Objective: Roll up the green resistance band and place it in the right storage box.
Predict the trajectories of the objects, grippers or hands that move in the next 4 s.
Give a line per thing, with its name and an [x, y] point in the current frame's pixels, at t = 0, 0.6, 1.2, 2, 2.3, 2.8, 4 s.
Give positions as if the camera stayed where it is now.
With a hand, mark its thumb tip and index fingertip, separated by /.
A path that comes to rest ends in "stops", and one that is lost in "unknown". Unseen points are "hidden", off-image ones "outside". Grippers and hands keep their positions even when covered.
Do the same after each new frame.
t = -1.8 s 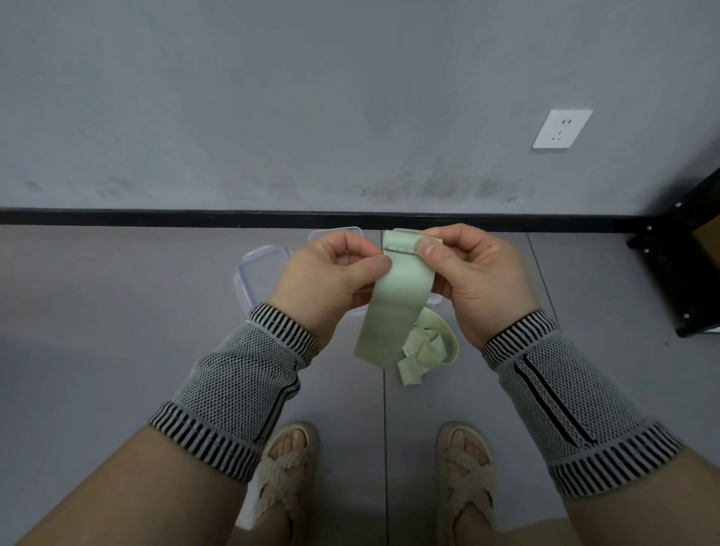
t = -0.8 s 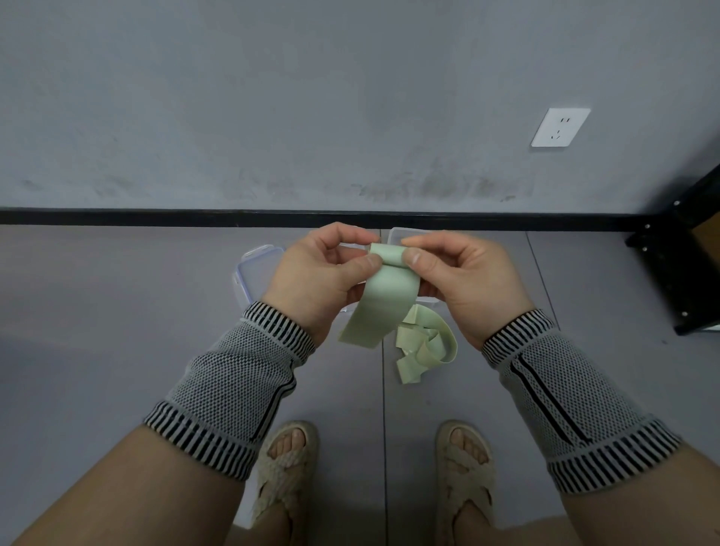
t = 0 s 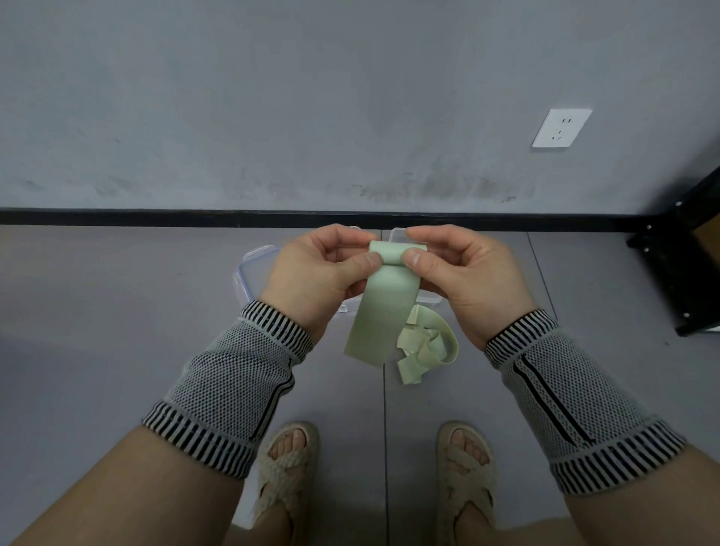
green resistance band: [390, 290] [379, 288] [382, 288] [366, 292] [374, 297] [377, 284] [383, 279]
left hand: [377, 259]/[378, 243] [378, 262]/[383, 252] [374, 274]/[385, 270] [381, 262]/[372, 274] [387, 266]/[377, 288] [387, 284]/[369, 284] [368, 271]/[354, 279]
right hand: [404, 257]/[405, 236] [392, 281]/[401, 273] [394, 279]/[377, 265] [370, 322]/[380, 227] [378, 324]/[374, 262] [378, 321]/[377, 260] [405, 278]/[393, 244]

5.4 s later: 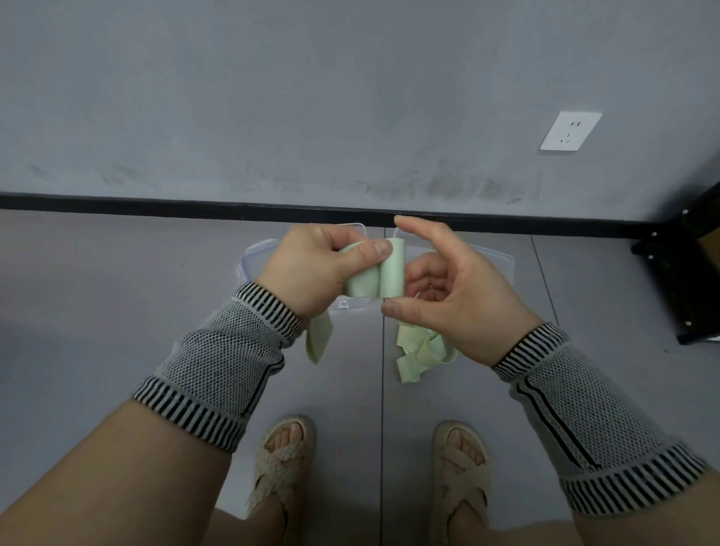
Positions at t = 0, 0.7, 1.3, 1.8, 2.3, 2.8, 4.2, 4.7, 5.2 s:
left hand: [388, 243]/[383, 261] [386, 258]/[360, 267] [388, 250]/[379, 260] [376, 259]/[365, 269] [405, 252]/[385, 265] [397, 255]/[379, 267] [383, 259]/[382, 254] [389, 262]/[386, 243] [388, 264]/[394, 245]
right hand: [379, 310]/[391, 219] [386, 301]/[387, 240] [396, 267]/[394, 209] [405, 276]/[395, 237] [385, 280]/[394, 241] [387, 289]/[387, 230] [386, 284]/[381, 231] [400, 280]/[387, 235] [394, 281]/[395, 241]

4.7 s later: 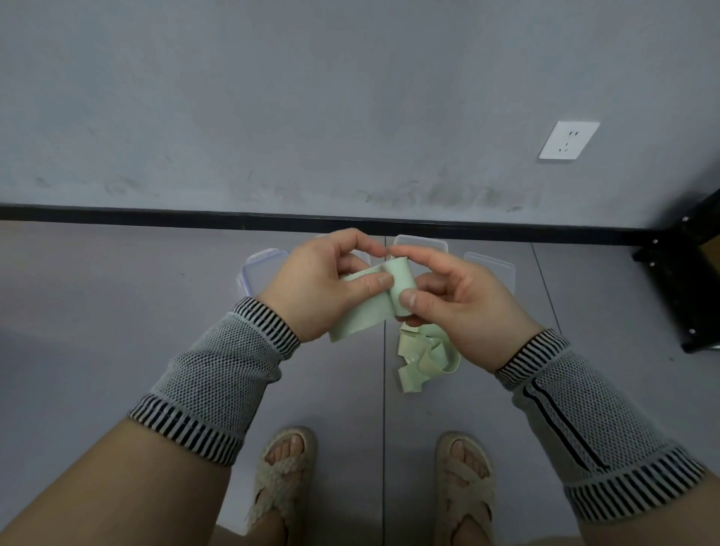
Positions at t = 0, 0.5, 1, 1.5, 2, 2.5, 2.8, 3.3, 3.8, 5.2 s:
green resistance band: [384, 295] [387, 288] [386, 285] [392, 276] [386, 276] [391, 281] [395, 274] [398, 270] stops
left hand: [389, 274]/[386, 255] [388, 276]/[394, 257] [389, 266]/[383, 259] [396, 268]/[394, 250] [391, 268]/[391, 240] [390, 265]/[385, 228] [378, 268]/[370, 222] [389, 264]/[376, 219] [382, 266]/[385, 232] [395, 253]/[379, 232]
right hand: [400, 292]/[387, 247] [394, 293]/[395, 253] [400, 275]/[398, 240] [398, 274]/[402, 249] [393, 286]/[394, 238] [375, 316]/[383, 240] [380, 308]/[394, 248] [385, 304]/[396, 247] [385, 302]/[391, 241] [402, 278]/[395, 249]

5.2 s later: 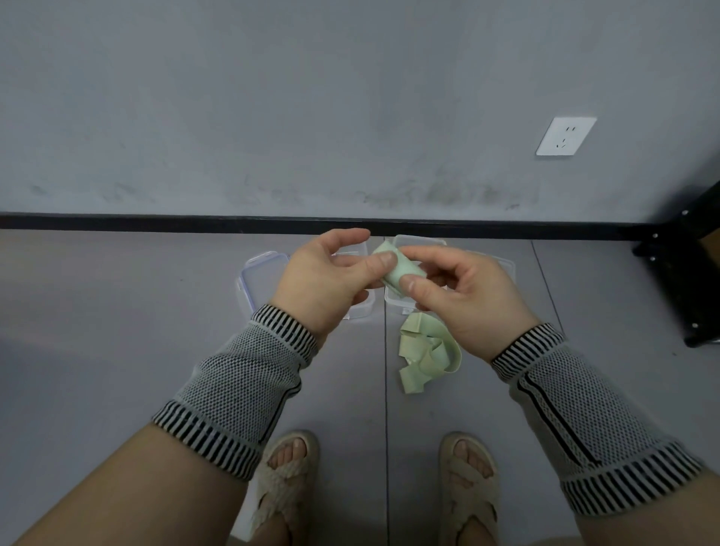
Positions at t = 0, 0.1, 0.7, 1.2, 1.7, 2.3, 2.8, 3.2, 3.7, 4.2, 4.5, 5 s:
green resistance band: [398, 268] [400, 261] [405, 250] [406, 248] [422, 236] [414, 256] [407, 254] stops
left hand: [392, 254]/[376, 233] [390, 257]/[375, 230] [391, 261]/[386, 243] [391, 257]/[386, 240] [412, 238]/[412, 229] [392, 257]/[395, 242] [394, 270]/[394, 252] stops
right hand: [399, 279]/[392, 250] [400, 277]/[405, 248] [412, 262]/[415, 242] [419, 258]/[427, 237] [431, 241]/[438, 227] [420, 258]/[424, 254] [411, 255]/[414, 253] [407, 255]/[409, 257] [406, 252]/[409, 257] [408, 252]/[412, 249] [406, 260]/[409, 254] [404, 258]/[411, 253]

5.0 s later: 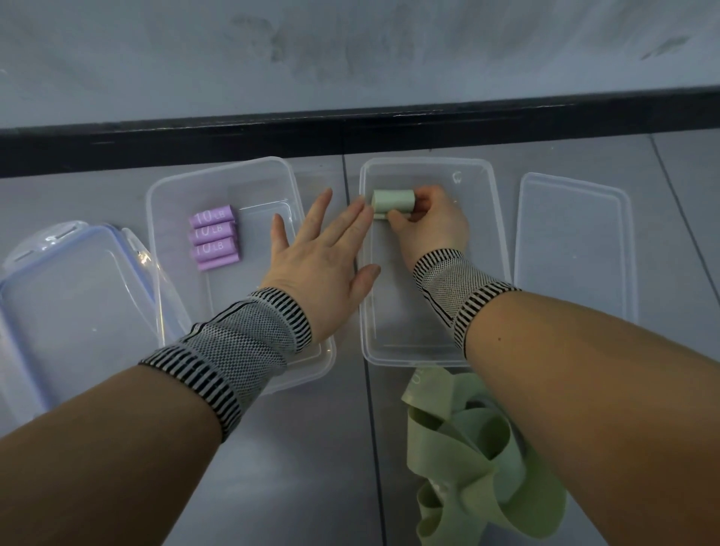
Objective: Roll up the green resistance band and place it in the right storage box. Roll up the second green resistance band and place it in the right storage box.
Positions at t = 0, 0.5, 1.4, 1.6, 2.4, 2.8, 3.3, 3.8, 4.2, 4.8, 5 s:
tangled green resistance bands: [475, 456] [475, 456] [475, 456] [475, 456] [488, 450] [458, 469] [382, 494] [375, 477] [363, 459] [346, 453] [341, 445]
left hand: [375, 259]/[367, 194] [377, 260]/[366, 195] [400, 312]/[375, 230] [426, 401]/[398, 298] [515, 504]/[498, 431] [410, 519]/[412, 516] [257, 543]/[254, 486] outside/[277, 491] [172, 526]/[190, 503] [266, 538]/[250, 475] [270, 543]/[255, 478]
right hand: [393, 207]/[409, 192] [390, 208]/[408, 202] [402, 263]/[429, 212] [424, 351]/[445, 285] [516, 530]/[496, 505] [522, 516]/[502, 464] [467, 489]/[467, 456] [428, 449]/[438, 432] [534, 413]/[531, 423] [398, 487]/[391, 455] [375, 465]/[392, 418]

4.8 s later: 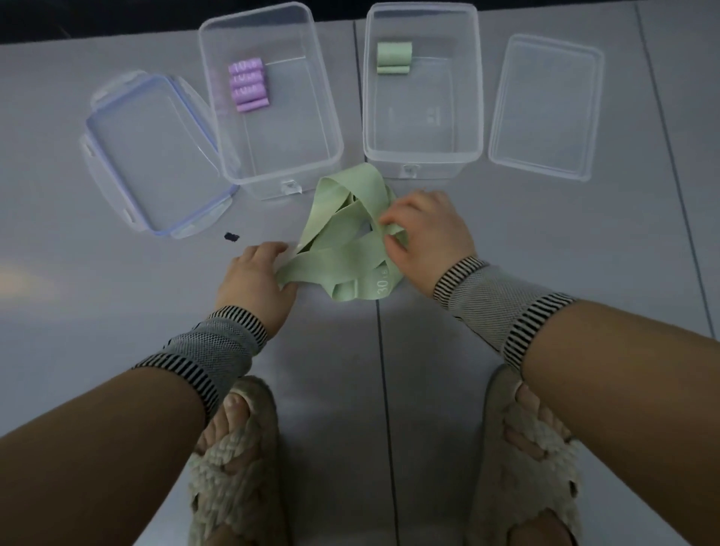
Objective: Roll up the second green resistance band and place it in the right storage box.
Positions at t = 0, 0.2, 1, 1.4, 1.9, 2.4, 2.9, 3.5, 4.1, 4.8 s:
tangled green resistance bands: [351, 239] [347, 237] [392, 235] [410, 224] [378, 237] [395, 238] [399, 230] [382, 258] [386, 261] [379, 249]
left hand: [294, 279]/[282, 244] [297, 279]/[286, 243] [398, 224]/[393, 222] [411, 254]/[411, 231] [317, 236]/[300, 216] [340, 222]/[338, 227] [285, 212]/[295, 204] [316, 266]/[321, 268] [339, 213]/[344, 218] [329, 266]/[333, 244]
right hand: [386, 230]/[382, 216] [371, 233]/[385, 206] [425, 201]/[429, 212] [476, 216]/[471, 232] [412, 215]/[409, 183] [469, 222]/[464, 210] [517, 205]/[505, 200] [420, 242]/[414, 233] [428, 270]/[421, 263] [401, 265]/[403, 249]

